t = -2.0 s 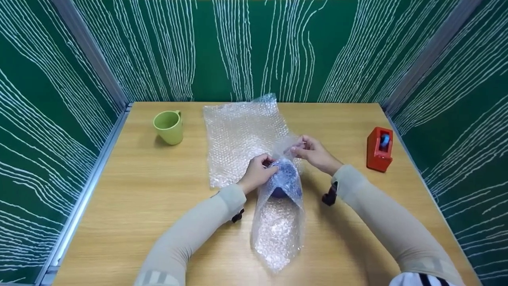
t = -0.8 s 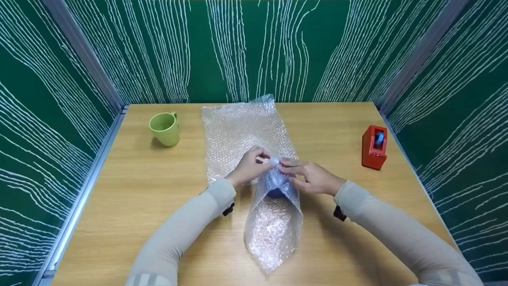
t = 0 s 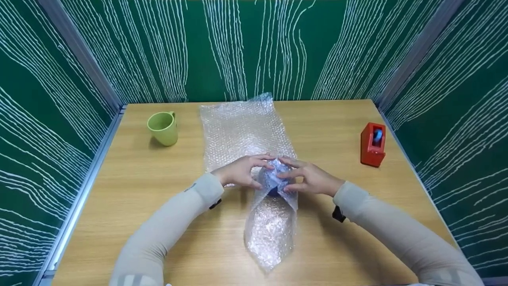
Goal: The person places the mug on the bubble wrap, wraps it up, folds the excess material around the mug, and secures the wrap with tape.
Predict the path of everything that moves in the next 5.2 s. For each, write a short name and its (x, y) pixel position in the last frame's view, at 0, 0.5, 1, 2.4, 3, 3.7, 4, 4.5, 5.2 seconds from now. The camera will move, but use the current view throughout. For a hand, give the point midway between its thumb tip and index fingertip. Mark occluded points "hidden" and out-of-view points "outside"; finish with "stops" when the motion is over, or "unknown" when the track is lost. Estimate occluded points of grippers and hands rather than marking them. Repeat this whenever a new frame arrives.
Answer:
left hand: (279, 177) (283, 178) (288, 179) (290, 175) (291, 179) stops
right hand: (291, 181) (293, 178) (295, 177) (292, 170) (293, 168) (298, 206) (292, 214) (286, 209) (289, 208)

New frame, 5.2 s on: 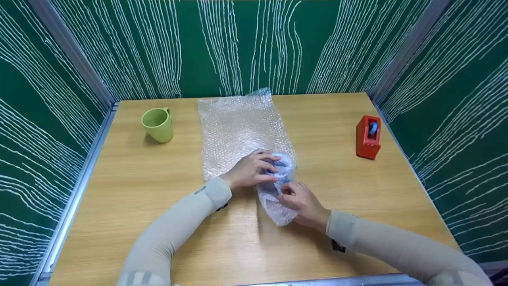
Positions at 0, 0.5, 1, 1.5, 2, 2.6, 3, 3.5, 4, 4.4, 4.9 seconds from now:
left hand: (287, 175) (282, 168) (285, 173) (283, 168) (284, 155) (284, 158) (285, 159) (287, 166) stops
right hand: (288, 202) (294, 184) (293, 174) (298, 168) (296, 163) (296, 158) (293, 155) (299, 152) (323, 139) (337, 135) (357, 129)

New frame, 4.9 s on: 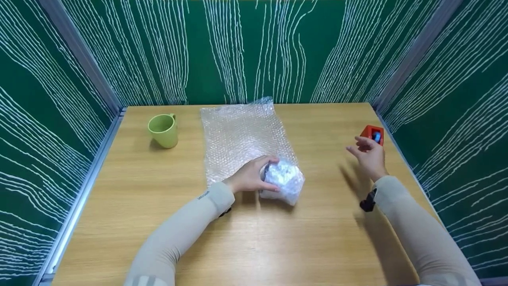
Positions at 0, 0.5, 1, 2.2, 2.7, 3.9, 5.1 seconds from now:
strip of clear tape: hidden hidden hidden (375, 148) (378, 148) (378, 152) (378, 159)
right hand: (360, 139) (377, 140) (384, 146) (383, 147) (389, 146) (391, 149) (389, 161)

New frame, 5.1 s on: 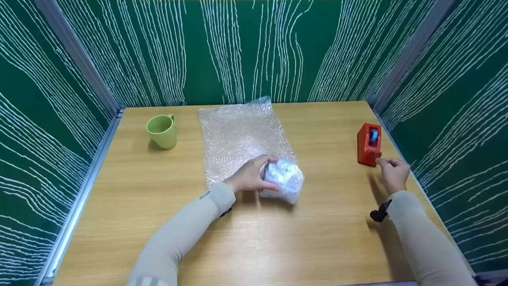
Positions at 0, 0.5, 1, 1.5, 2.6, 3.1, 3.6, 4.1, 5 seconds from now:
strip of clear tape: (376, 156) (375, 160) (374, 160) (375, 158) (375, 155) (375, 155) (375, 155) (375, 159) (367, 148)
right hand: (387, 158) (384, 162) (387, 164) (389, 155) (383, 153) (384, 154) (384, 154) (382, 158) (374, 145)

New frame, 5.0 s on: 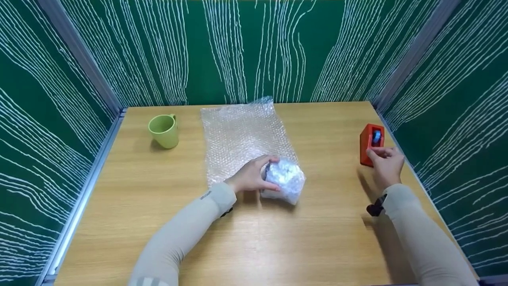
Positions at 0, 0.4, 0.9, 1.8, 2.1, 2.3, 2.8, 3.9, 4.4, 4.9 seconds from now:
strip of clear tape: (370, 149) (356, 144) (341, 142) (316, 145) (309, 149) (305, 154) (293, 163) (295, 165) hidden hidden
right hand: (377, 146) (365, 141) (352, 138) (325, 142) (319, 146) (314, 150) (303, 160) (304, 162) (309, 163) (312, 163)

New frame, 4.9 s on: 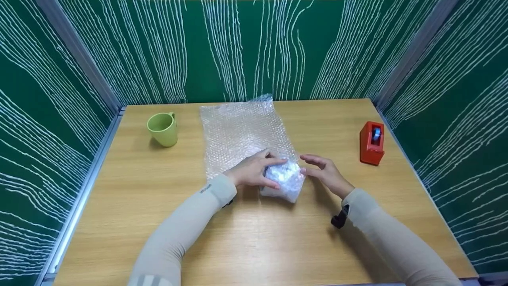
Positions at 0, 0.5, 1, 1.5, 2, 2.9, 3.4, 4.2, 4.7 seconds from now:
blue mug in bubble wrap: (283, 180) (283, 179) (282, 179) (282, 178) (279, 177) (282, 178) (300, 172) (324, 153) (324, 140)
left hand: (295, 173) (294, 173) (293, 175) (291, 168) (282, 168) (259, 180) stops
right hand: (311, 161) (304, 161) (299, 168) (300, 167) (291, 170) (293, 171) (312, 166) (334, 144) (334, 131)

